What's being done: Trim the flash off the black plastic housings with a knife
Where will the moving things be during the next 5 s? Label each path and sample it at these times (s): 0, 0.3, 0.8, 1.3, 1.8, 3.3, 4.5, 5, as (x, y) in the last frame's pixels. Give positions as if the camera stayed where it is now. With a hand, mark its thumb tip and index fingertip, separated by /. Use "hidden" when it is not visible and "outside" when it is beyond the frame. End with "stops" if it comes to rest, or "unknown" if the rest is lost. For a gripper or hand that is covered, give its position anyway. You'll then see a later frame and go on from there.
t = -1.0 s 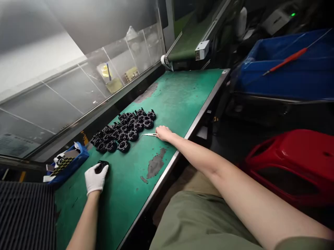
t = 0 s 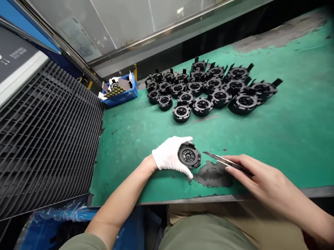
silver utility knife: (231, 164) (228, 166) (238, 169) (235, 175) (232, 171) (239, 178) hidden hidden
round black plastic housing: (189, 156) (191, 159) (192, 161) (192, 159) (192, 160) (192, 159) (194, 163) (194, 158)
left hand: (196, 183)/(194, 143) (200, 186)/(197, 155) (197, 186)/(197, 147) (200, 183)/(197, 157) (198, 183)/(199, 154) (196, 183)/(194, 156) (197, 184)/(198, 155) (198, 180)/(195, 152)
right hand: (228, 169)/(221, 163) (225, 172)/(216, 159) (230, 172)/(223, 163) (225, 175)/(218, 165) (222, 173)/(215, 162) (231, 182)/(221, 169) unknown

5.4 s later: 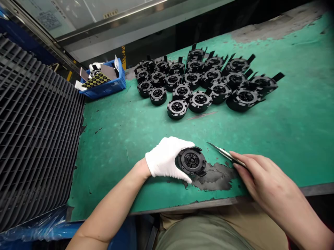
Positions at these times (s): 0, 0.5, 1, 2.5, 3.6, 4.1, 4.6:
silver utility knife: (232, 159) (236, 158) (242, 160) (225, 154) stops
left hand: (195, 190)/(195, 149) (197, 185)/(193, 148) (194, 193)/(194, 147) (195, 182)/(201, 149) (192, 179)/(200, 150) (192, 180)/(200, 150) (193, 179)/(200, 160)
right hand: (234, 167)/(228, 154) (237, 164)/(231, 153) (237, 165)/(234, 152) (241, 157)/(216, 149) (243, 153)/(215, 147) (246, 156)/(217, 146) (244, 150)/(216, 151)

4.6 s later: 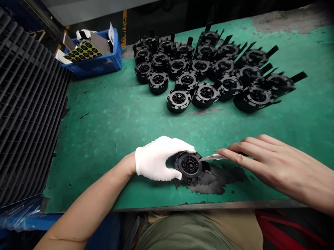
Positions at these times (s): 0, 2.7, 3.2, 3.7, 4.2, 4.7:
silver utility knife: (224, 156) hidden (286, 88) (263, 105) (237, 162) (237, 166)
round black plastic housing: (190, 165) outside hidden hidden hidden hidden
round black plastic housing: (254, 99) (254, 99) (254, 99) (250, 111) (188, 156) (193, 162)
left hand: (186, 180)/(196, 161) outside unknown

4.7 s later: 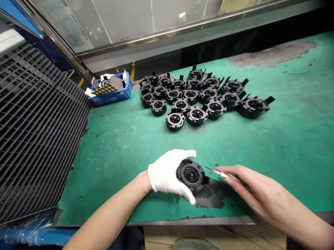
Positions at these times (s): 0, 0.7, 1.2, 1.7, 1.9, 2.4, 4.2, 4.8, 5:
silver utility knife: (230, 178) (211, 168) (210, 169) (208, 170) (209, 171) (211, 172) (217, 151) (209, 168) (210, 168)
round black plastic housing: (191, 175) (193, 176) (192, 177) (192, 177) (192, 176) (192, 176) (191, 161) (193, 166) (192, 166)
left hand: (201, 198)/(196, 156) (202, 209)/(199, 165) (201, 209)/(201, 160) (199, 209)/(200, 160) (199, 209)/(199, 160) (198, 208)/(199, 160) (200, 188)/(183, 165) (200, 188)/(196, 151) (203, 190)/(196, 153)
right hand: (228, 180)/(218, 174) (218, 165)/(201, 166) (213, 166)/(201, 167) (217, 167)/(201, 169) (218, 171)/(201, 173) (220, 173)/(204, 170) (214, 153)/(203, 147) (221, 171)/(199, 161) (219, 171)/(201, 163)

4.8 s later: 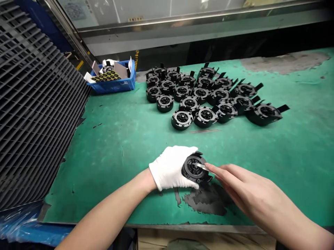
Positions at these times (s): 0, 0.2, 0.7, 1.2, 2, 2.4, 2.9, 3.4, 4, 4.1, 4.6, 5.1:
silver utility knife: (215, 173) (216, 173) (216, 172) (215, 168) (218, 170) (218, 172) (218, 176) (228, 173) (228, 171) (223, 171) (216, 162) (215, 163)
round black plastic housing: (196, 169) (195, 168) (195, 168) (195, 168) (194, 169) (195, 169) (195, 169) (197, 175) (191, 174) (192, 174) (190, 172) (194, 178)
left hand: (202, 192)/(200, 153) (205, 194)/(200, 155) (205, 194)/(199, 154) (204, 194)/(198, 159) (201, 189)/(198, 162) (202, 188)/(199, 163) (203, 188)/(199, 163) (205, 202)/(201, 163) (200, 209)/(194, 156) (200, 206)/(195, 159) (201, 206)/(195, 149) (206, 218)/(203, 156)
right hand: (227, 177)/(205, 165) (225, 178)/(207, 167) (225, 175)/(207, 166) (239, 172)/(207, 164) (227, 171)/(210, 166) (225, 173)/(208, 167) (224, 180)/(208, 170) (229, 176)/(220, 171) (230, 175)/(216, 163) (226, 175)/(212, 166) (225, 164)/(207, 158) (222, 160)/(203, 160)

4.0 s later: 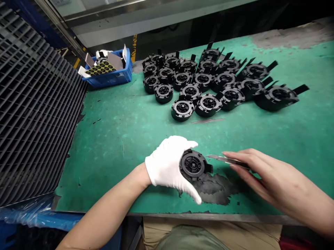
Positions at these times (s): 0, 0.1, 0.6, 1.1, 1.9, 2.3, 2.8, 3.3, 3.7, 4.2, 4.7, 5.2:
silver utility knife: (232, 162) (227, 161) (220, 152) (218, 153) (216, 155) (219, 155) (219, 156) (218, 155) (217, 152) (215, 151) (214, 149) (212, 152)
left hand: (202, 199)/(197, 148) (202, 196)/(198, 150) (203, 196)/(198, 140) (208, 208)/(206, 147) (205, 195)/(205, 151) (185, 183)/(207, 142) (186, 184)/(208, 145) unknown
right hand: (234, 165)/(219, 154) (231, 165)/(215, 156) (229, 154)/(210, 148) (227, 150)/(206, 151) (229, 150)/(209, 153) (232, 150)/(210, 153) (227, 152)/(207, 154) (225, 151)/(204, 155) (223, 150)/(204, 156) (223, 149)/(203, 156) (219, 146)/(203, 156) (218, 147)/(204, 155)

